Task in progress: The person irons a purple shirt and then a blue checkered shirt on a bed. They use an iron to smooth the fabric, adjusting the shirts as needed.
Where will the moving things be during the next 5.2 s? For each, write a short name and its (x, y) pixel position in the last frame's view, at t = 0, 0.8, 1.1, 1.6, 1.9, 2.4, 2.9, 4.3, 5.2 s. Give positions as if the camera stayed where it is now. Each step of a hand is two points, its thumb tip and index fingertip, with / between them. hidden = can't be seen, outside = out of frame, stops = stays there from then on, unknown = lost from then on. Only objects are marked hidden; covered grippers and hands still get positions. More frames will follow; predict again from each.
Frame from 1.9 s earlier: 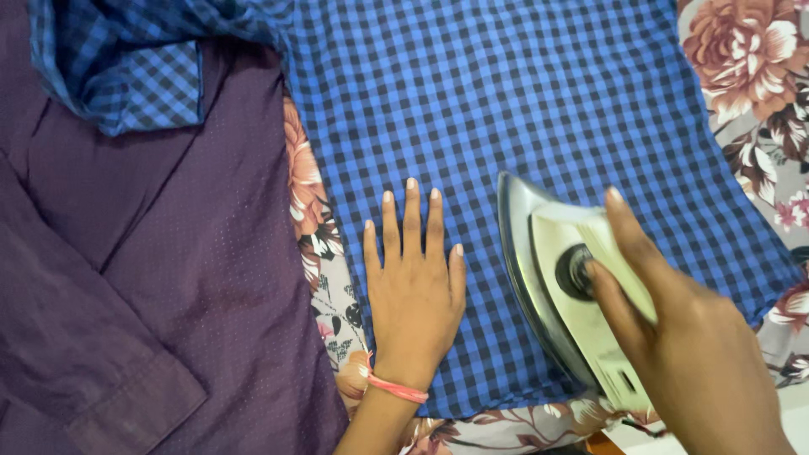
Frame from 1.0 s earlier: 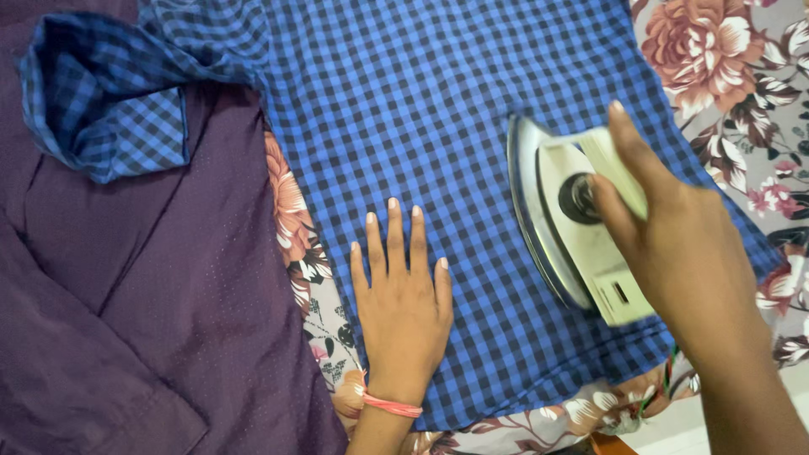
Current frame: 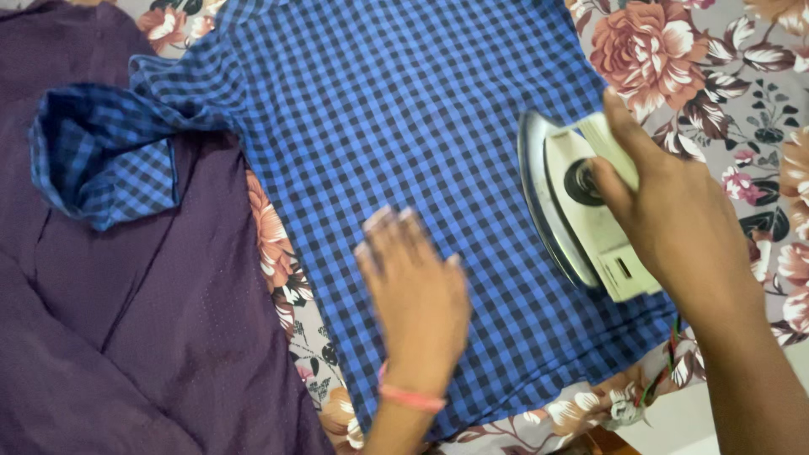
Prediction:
white clothes iron: (587, 200) (598, 186) (635, 253) (630, 184) (681, 241) (671, 193) (521, 111) (511, 15) (548, 69)
left hand: (449, 260)/(404, 217) (523, 230)/(496, 180) (524, 232)/(498, 181) (522, 231)/(496, 182) (524, 228)/(495, 178) (526, 226)/(497, 179) (526, 229)/(477, 179) (466, 112)/(434, 70) (464, 110)/(436, 71)
right hand: (591, 171)/(610, 98) (609, 147)/(634, 85) (641, 226)/(667, 150) (640, 147)/(669, 79) (700, 223)/(736, 151) (681, 150)/(714, 80) (508, 75)/outside (531, 4)/outside (577, 75)/(583, 3)

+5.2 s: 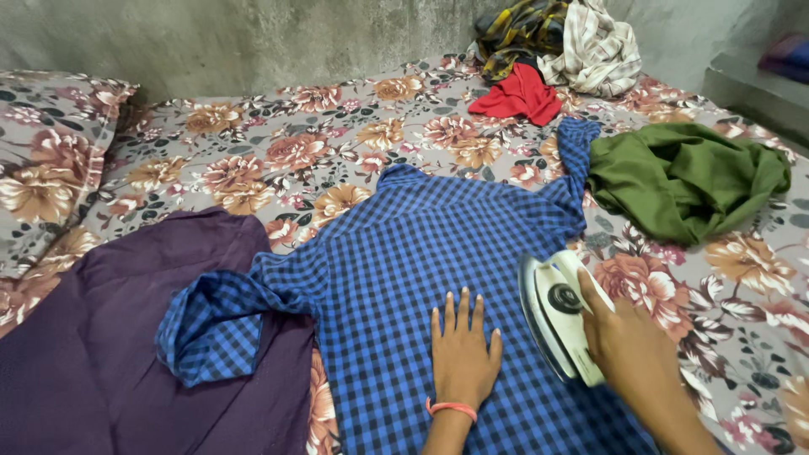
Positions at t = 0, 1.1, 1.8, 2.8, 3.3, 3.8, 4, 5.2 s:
white clothes iron: (564, 313) (477, 281) (478, 270) (523, 294) (523, 262) (549, 315) (571, 373) (438, 267)
left hand: (497, 331)/(476, 297) (464, 328)/(438, 301) (462, 329)/(435, 299) (463, 327)/(437, 298) (462, 323)/(434, 294) (462, 325)/(433, 295) (468, 333)/(436, 300) (423, 332)/(402, 301)
right hand: (587, 322)/(584, 275) (503, 284)/(487, 245) (493, 272)/(487, 234) (544, 310)/(536, 260) (551, 270)/(536, 225) (572, 327)/(565, 282) (594, 389)/(590, 335) (451, 262)/(442, 227)

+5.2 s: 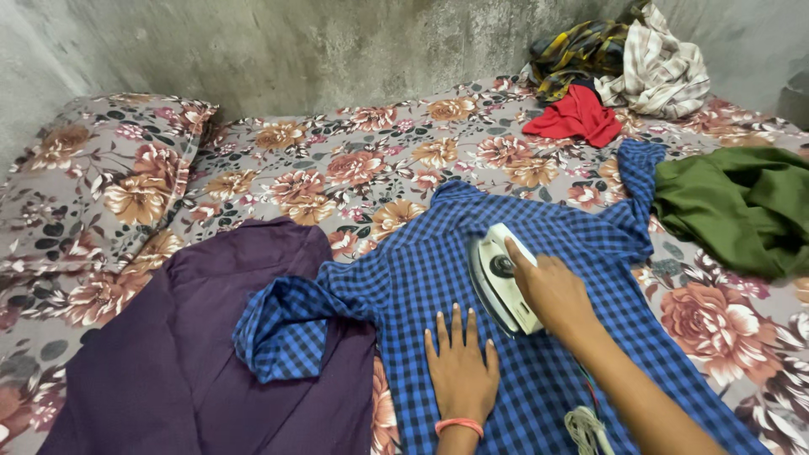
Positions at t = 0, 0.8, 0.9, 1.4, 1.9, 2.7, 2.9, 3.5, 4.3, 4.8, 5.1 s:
white clothes iron: (504, 278) (524, 239) (524, 241) (563, 293) (570, 260) (617, 294) (637, 351) (474, 303) (452, 333) (410, 263) (420, 328)
right hand: (519, 274)/(510, 239) (544, 236)/(530, 202) (542, 238)/(531, 204) (592, 299)/(576, 253) (592, 259)/(583, 224) (638, 294)/(633, 257) (660, 356)/(660, 311) (499, 305)/(480, 263) (466, 332)/(456, 287) (424, 259)/(412, 226) (438, 331)/(424, 288)

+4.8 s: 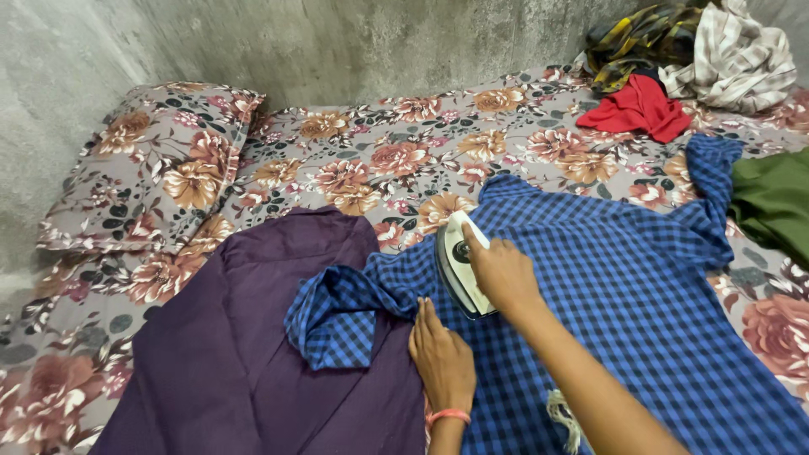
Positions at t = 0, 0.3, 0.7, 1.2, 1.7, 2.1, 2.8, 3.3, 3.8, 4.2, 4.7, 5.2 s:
white clothes iron: (465, 263) (477, 331) (472, 322) (470, 313) (492, 388) (477, 287) (529, 332) (551, 312) (582, 320) (581, 263) (652, 366) (623, 253)
left hand: (447, 331)/(425, 302) (436, 322)/(421, 299) (424, 323)/(417, 300) (429, 326)/(419, 300) (428, 329)/(419, 303) (447, 330)/(435, 305) (467, 331)/(450, 303) (468, 331)/(452, 304) (520, 318)/(502, 284) (539, 338)/(518, 304) stops
right hand: (480, 260)/(469, 225) (496, 335)/(483, 290) (492, 321)/(478, 277) (484, 312)/(475, 272) (523, 398)/(502, 344) (498, 287)/(481, 246) (554, 341)/(541, 290) (576, 320)/(562, 270) (616, 335)/(597, 280) (608, 267)/(592, 223) (698, 399)/(671, 323) (653, 254)/(637, 211)

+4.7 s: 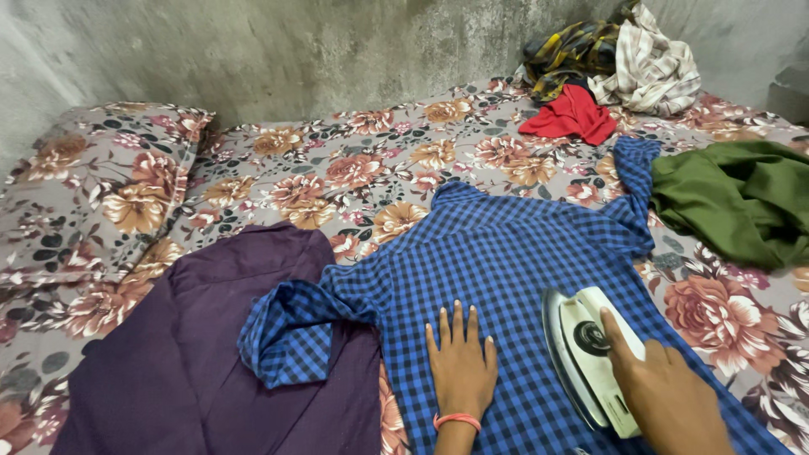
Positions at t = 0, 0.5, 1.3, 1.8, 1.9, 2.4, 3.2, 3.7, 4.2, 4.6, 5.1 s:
white clothes iron: (590, 354) (561, 250) (601, 292) (615, 285) (634, 316) (655, 343) outside (701, 366) outside outside outside
left hand: (490, 338)/(470, 307) (488, 336)/(469, 306) (486, 337)/(467, 307) (485, 338)/(468, 309) (486, 338)/(468, 309) (486, 337)/(469, 308) (584, 382)/(563, 341) (584, 387)/(566, 343) (583, 386)/(562, 346) (593, 413)/(569, 364) (600, 443)/(575, 390)
right hand: (631, 381)/(603, 312) (587, 249)/(571, 210) (620, 291)/(614, 252) (643, 295)/(629, 247) (665, 322)/(655, 277) (685, 357)/(679, 304) outside/(765, 414) (724, 374)/(721, 322) outside outside outside

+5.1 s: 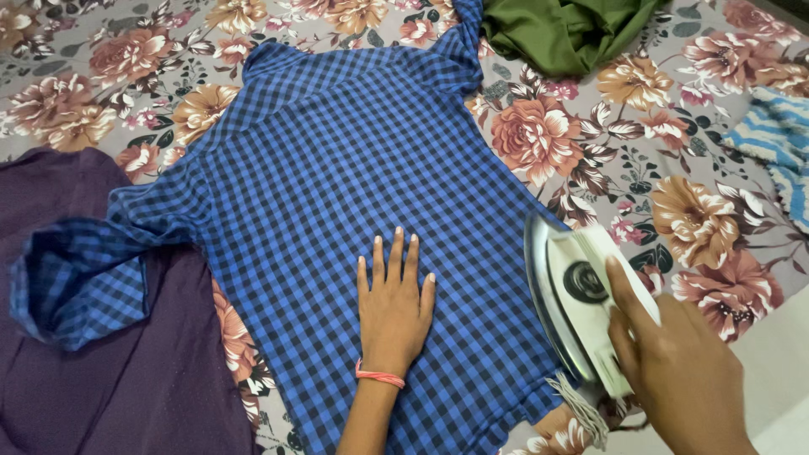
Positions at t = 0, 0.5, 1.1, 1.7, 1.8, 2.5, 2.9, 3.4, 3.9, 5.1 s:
white clothes iron: (584, 301) (602, 317) (400, 347) (325, 294) (350, 329) (274, 323) (353, 421) (308, 385) (371, 403) (382, 326)
left hand: (433, 275)/(410, 237) (423, 318)/(403, 276) (314, 325)/(271, 301) (271, 331)/(229, 318) (274, 336)/(237, 320) (249, 335)/(236, 329) (238, 334)/(235, 325) (239, 335)/(238, 325) (244, 335)/(237, 318) (314, 311)/(285, 278)
right hand: (616, 318)/(613, 262) (637, 331)/(633, 276) (433, 355)/(417, 307) (348, 300)/(330, 253) (380, 342)/(360, 292) (297, 323)/(271, 274) (375, 403)/(348, 366) (337, 395)/(311, 347) (416, 416)/(393, 370) (403, 336)/(389, 286)

